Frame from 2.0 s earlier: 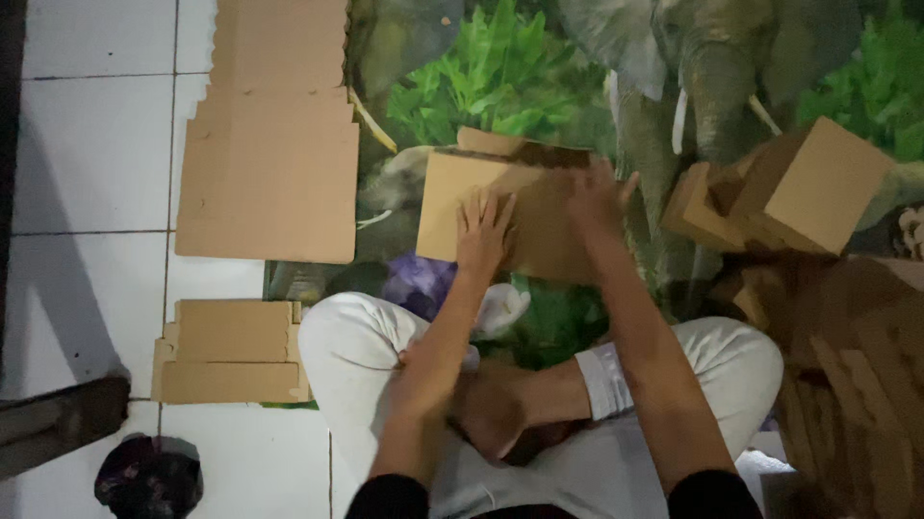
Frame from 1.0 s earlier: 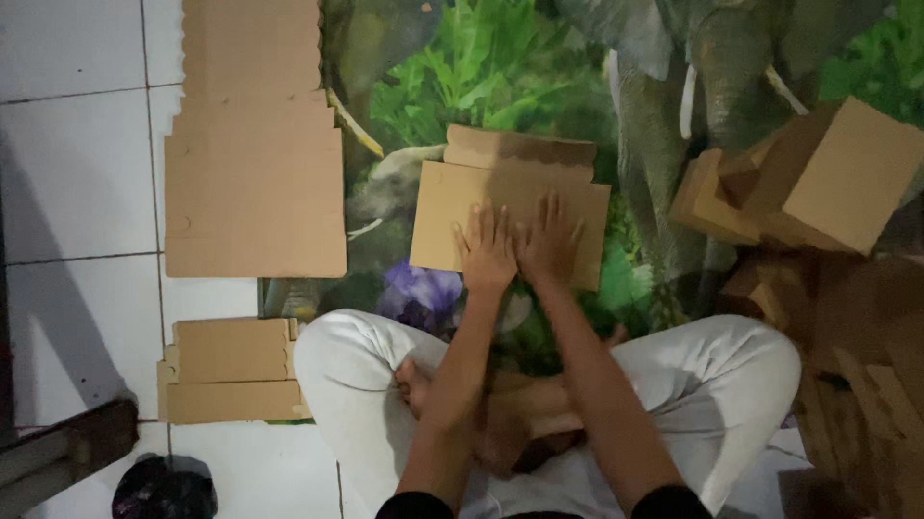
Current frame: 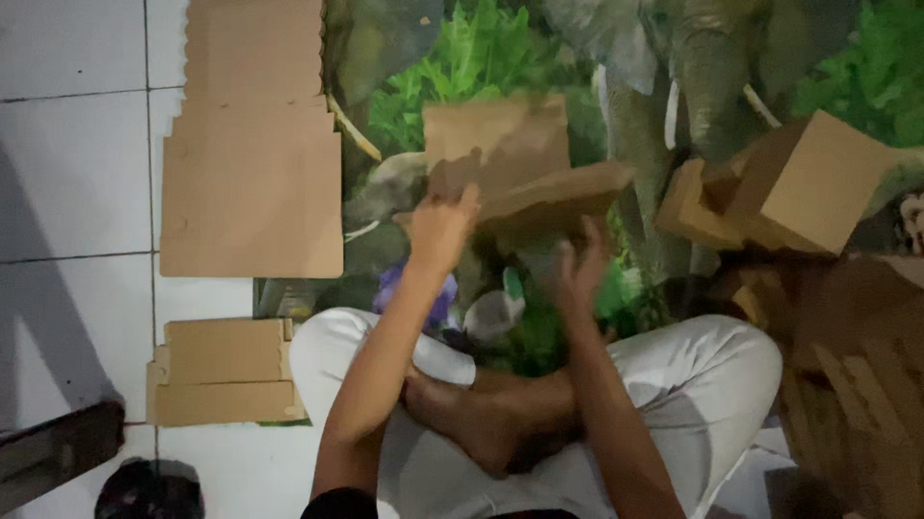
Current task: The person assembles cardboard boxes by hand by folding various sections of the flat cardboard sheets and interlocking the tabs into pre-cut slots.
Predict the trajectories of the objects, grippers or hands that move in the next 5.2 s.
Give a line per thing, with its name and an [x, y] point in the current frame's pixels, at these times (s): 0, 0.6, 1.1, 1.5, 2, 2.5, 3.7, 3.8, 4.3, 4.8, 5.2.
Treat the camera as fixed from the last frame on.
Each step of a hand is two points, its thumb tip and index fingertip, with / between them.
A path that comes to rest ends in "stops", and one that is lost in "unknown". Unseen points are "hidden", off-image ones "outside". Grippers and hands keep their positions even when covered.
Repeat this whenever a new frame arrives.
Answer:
brown cardboard box blank with scalloped lid: [505, 180] [489, 168] [489, 174] [491, 167] [495, 170] [490, 173] [489, 162] [489, 162] [489, 162] [490, 172] [495, 196]
left hand: [463, 208]/[463, 212] [462, 281]/[456, 241] [470, 297]/[440, 257] [443, 285]/[401, 254] [432, 272]/[420, 260] [448, 300]/[440, 268] [442, 245]/[423, 237] [440, 247]/[426, 241] [435, 246]/[430, 247] [435, 269]/[433, 274] [446, 279]/[437, 264]
right hand: [568, 245]/[587, 222] [537, 279]/[545, 240] [529, 294]/[546, 277] [542, 282]/[579, 256] [545, 272]/[555, 251] [543, 291]/[551, 273] [544, 248]/[596, 240] [544, 246]/[594, 239] [546, 244]/[600, 236] [546, 268]/[554, 287] [545, 291]/[548, 301]

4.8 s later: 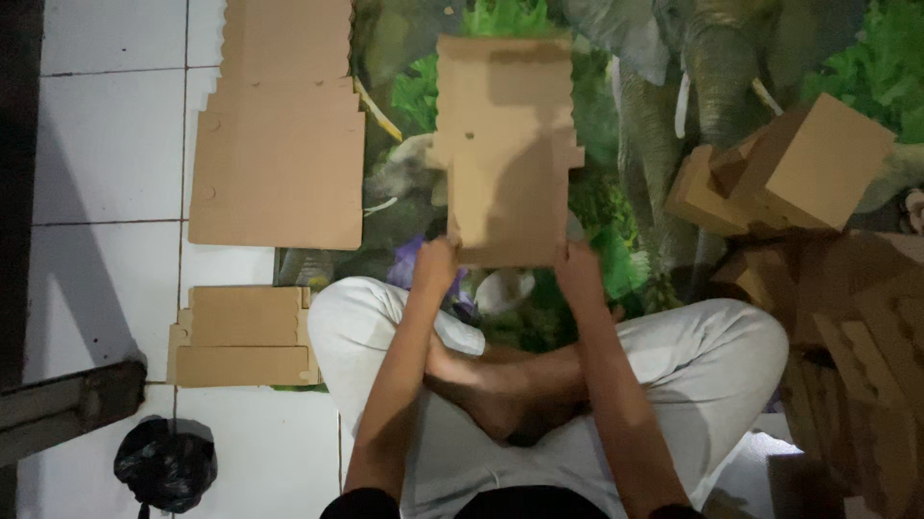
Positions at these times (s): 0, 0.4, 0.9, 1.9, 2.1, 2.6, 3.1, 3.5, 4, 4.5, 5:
brown cardboard box blank with scalloped lid: [507, 156] [512, 176] stops
left hand: [450, 249]/[448, 255] [462, 254]/[453, 240] [557, 271]/[549, 282] [552, 275]/[545, 281] [550, 275]/[543, 282] [549, 272]/[547, 273] [552, 274]/[545, 272] [544, 275]/[544, 280] [543, 281]/[552, 254] stops
right hand: [558, 249]/[564, 268] [556, 270]/[559, 280] [558, 265]/[554, 273] [569, 278]/[570, 289] [568, 276]/[568, 287] [561, 273]/[565, 278] [564, 274]/[564, 276] [563, 276]/[566, 279] [557, 273]/[566, 282] [554, 276]/[564, 292] [557, 278]/[562, 291]

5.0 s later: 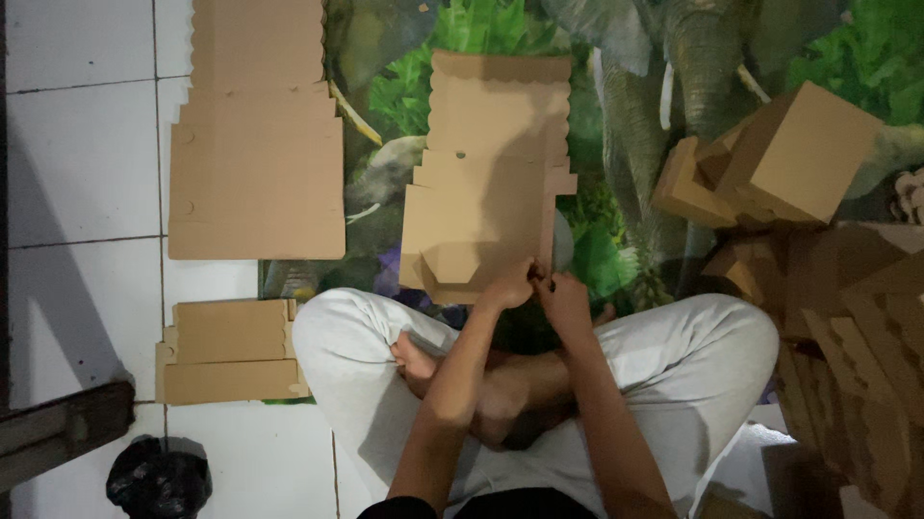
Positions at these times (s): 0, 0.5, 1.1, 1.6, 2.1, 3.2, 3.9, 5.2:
brown cardboard box blank with scalloped lid: [489, 177] [492, 177] [491, 177] [491, 178] [492, 177] [492, 176] [492, 178] [518, 180]
left hand: [530, 281]/[540, 260] [531, 282]/[539, 271] [533, 282]/[541, 267] [539, 281]/[541, 273] [534, 278]/[540, 277] [537, 280]/[540, 273] [535, 275]/[530, 267] [458, 289]/[453, 291]
right hand: [544, 279]/[550, 291] [545, 280]/[551, 292] [544, 281]/[550, 292] [545, 281]/[552, 293] [545, 278]/[551, 290] [547, 279]/[552, 292] [550, 279]/[554, 295] [480, 280]/[483, 292]

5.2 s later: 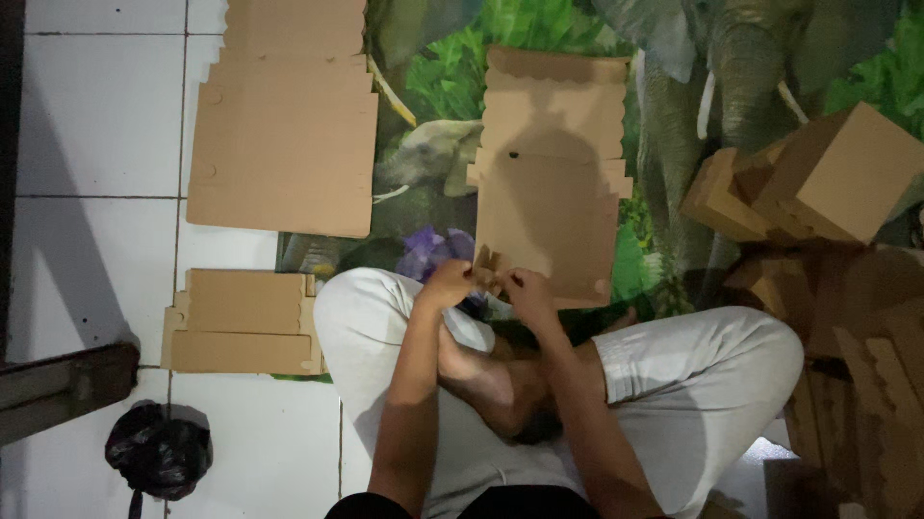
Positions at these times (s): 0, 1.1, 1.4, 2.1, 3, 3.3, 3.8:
left hand: [480, 280]/[474, 282] [489, 267]/[480, 276] [487, 272]/[475, 254] [500, 195]/[465, 185] [489, 185]/[489, 174] [486, 183]/[491, 173] [495, 172]/[491, 182]
right hand: [504, 273]/[504, 285] [496, 272]/[498, 271] [497, 276]/[497, 277] [597, 215]/[652, 200] [618, 190]/[613, 189] [614, 193]/[602, 190] [606, 193]/[598, 197]

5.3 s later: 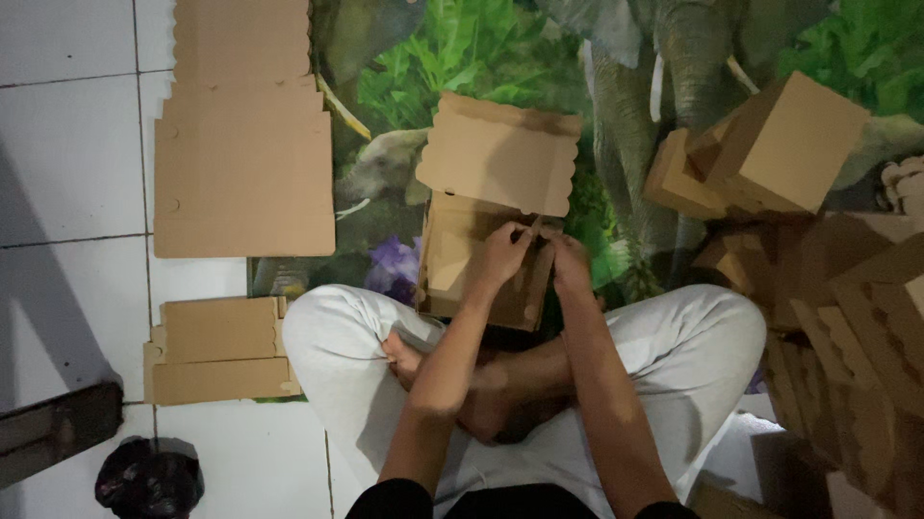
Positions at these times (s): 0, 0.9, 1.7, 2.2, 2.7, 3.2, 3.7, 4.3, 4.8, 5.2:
left hand: [529, 231]/[529, 232] [535, 230]/[528, 232] [524, 226]/[526, 230] [523, 247]/[517, 230] [438, 238]/[431, 225] [434, 222]/[435, 223] [433, 220]/[436, 224] [440, 221]/[436, 225] [440, 218]/[439, 228] [440, 226]/[437, 220]
right hand: [545, 232]/[544, 236] [544, 232]/[541, 239] [542, 230]/[542, 235] [542, 240]/[542, 248] [515, 214]/[542, 205] [447, 214]/[448, 221] [464, 223]/[459, 238] [445, 222]/[448, 223] [442, 221]/[447, 234] [449, 224]/[453, 236]

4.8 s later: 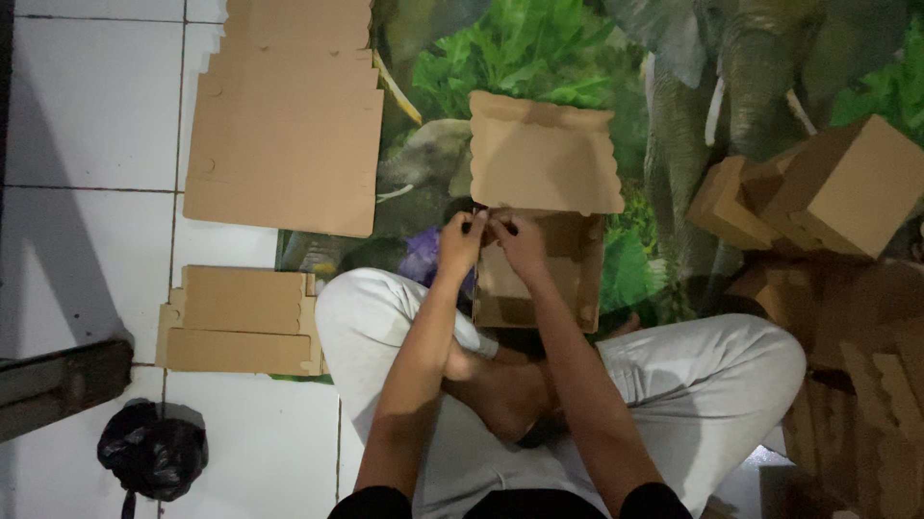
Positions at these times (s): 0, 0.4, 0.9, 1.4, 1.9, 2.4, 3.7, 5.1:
brown cardboard box blank with scalloped lid: [541, 215] [544, 219] [544, 216] [576, 237] [563, 362] [569, 370] stops
left hand: [486, 214]/[480, 224] [486, 223]/[482, 216] [497, 211]/[481, 203] [495, 199]/[497, 189] [473, 248]/[474, 218] [493, 248]/[503, 232] [722, 319]/[703, 312] [717, 317]/[704, 304]
right hand: [492, 218]/[493, 232] [493, 221]/[495, 234] [613, 218]/[626, 218] [674, 237]/[670, 213] [693, 282]/[724, 244] [697, 293]/[713, 266] [735, 313]/[748, 305] [730, 309]/[724, 313]

